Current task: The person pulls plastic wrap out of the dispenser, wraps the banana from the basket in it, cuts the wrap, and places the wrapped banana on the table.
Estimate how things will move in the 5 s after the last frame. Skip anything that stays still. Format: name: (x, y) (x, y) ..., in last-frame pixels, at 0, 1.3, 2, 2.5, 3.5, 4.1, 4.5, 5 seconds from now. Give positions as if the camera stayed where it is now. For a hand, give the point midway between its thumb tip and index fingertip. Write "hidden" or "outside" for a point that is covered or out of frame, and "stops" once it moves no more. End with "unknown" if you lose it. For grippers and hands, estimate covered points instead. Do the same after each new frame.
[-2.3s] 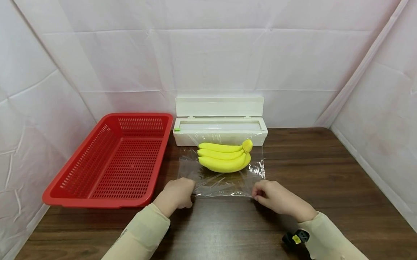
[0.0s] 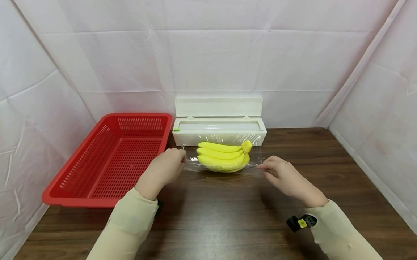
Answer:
left hand: (186, 163) (189, 149) (193, 153) (193, 152) (206, 153) (212, 159) (218, 163) (225, 167)
right hand: (260, 168) (255, 159) (252, 159) (255, 157) (247, 158) (242, 161) (238, 164) (234, 166)

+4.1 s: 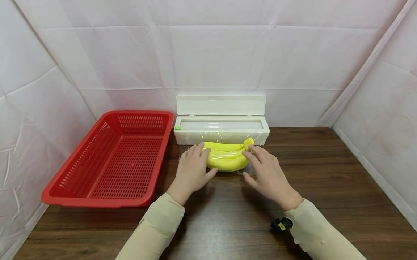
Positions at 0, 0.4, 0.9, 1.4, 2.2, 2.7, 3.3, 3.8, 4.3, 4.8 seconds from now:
left hand: (214, 158) (220, 162) (227, 166) (227, 167) (225, 162) (224, 157) (223, 154) (224, 156) (223, 155) (221, 154)
right hand: (245, 161) (241, 164) (236, 166) (231, 167) (231, 162) (229, 156) (231, 151) (231, 156) stops

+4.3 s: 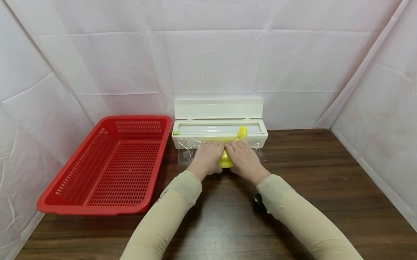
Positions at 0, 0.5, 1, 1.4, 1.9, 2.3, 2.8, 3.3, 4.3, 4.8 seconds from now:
yellow banana bunch: (224, 152) (223, 154) (223, 156) (221, 158) (221, 160) (221, 162) (221, 164) (222, 165) (222, 169) (222, 172)
clear plastic wrap sheet: (223, 151) (222, 152) (222, 153) (221, 156) (221, 157) (220, 159) (220, 160) (221, 161) (221, 163) (221, 165)
left hand: (222, 158) (220, 157) (220, 159) (219, 162) (218, 165) (218, 168) (218, 169) (218, 170) (218, 173) (218, 175)
right hand: (230, 156) (228, 159) (227, 160) (226, 161) (226, 164) (226, 165) (225, 167) (225, 169) (225, 173) (228, 173)

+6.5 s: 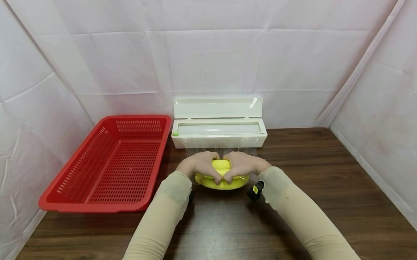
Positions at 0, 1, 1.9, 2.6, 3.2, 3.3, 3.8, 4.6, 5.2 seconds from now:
yellow banana bunch: (222, 173) (223, 172) (222, 168) (222, 167) (222, 166) (222, 166) (222, 165) stops
left hand: (220, 173) (222, 172) (218, 169) (218, 168) (219, 165) (219, 164) (217, 165) (217, 163) (219, 157)
right hand: (228, 174) (227, 173) (225, 170) (222, 163) (228, 166) (228, 166) (229, 163) (229, 161) (229, 158)

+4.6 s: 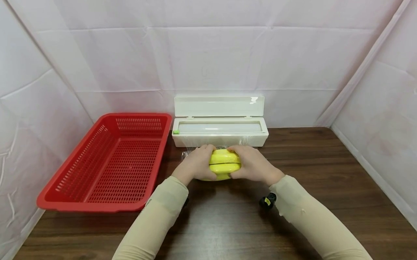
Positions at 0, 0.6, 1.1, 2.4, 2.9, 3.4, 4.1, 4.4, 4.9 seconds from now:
yellow banana bunch: (223, 163) (223, 161) (223, 159) (224, 157) (225, 156) (225, 154) stops
clear plastic wrap sheet: (222, 159) (222, 157) (222, 156) (223, 154) (224, 153) stops
left hand: (217, 162) (220, 157) (221, 158) (222, 159) (222, 158) (222, 156) (221, 155) (222, 155) (220, 151)
right hand: (229, 161) (230, 158) (231, 159) (233, 156) (229, 154) stops

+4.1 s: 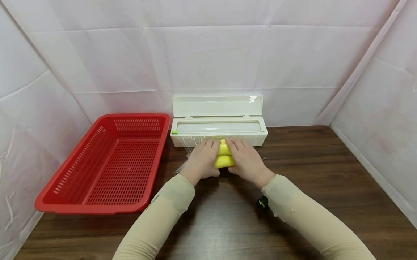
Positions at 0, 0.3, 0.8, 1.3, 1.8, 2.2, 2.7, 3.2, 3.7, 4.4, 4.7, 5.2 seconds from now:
yellow banana bunch: (223, 154) (224, 153) (223, 152) (223, 152) (223, 152) (223, 154) (223, 157) (222, 161) (222, 165) (223, 167) (223, 166) (224, 164)
clear plastic wrap sheet: (222, 152) (223, 151) (222, 150) (223, 149) (222, 150) (223, 152) (222, 154) (222, 157) stops
left hand: (220, 155) (221, 155) (220, 151) (220, 152) (220, 150) (220, 155) (220, 160) (220, 163) (220, 165) (219, 167) (220, 165) (223, 159)
right hand: (229, 153) (228, 152) (228, 153) (229, 151) (229, 150) (230, 153) (229, 154) (230, 160) stops

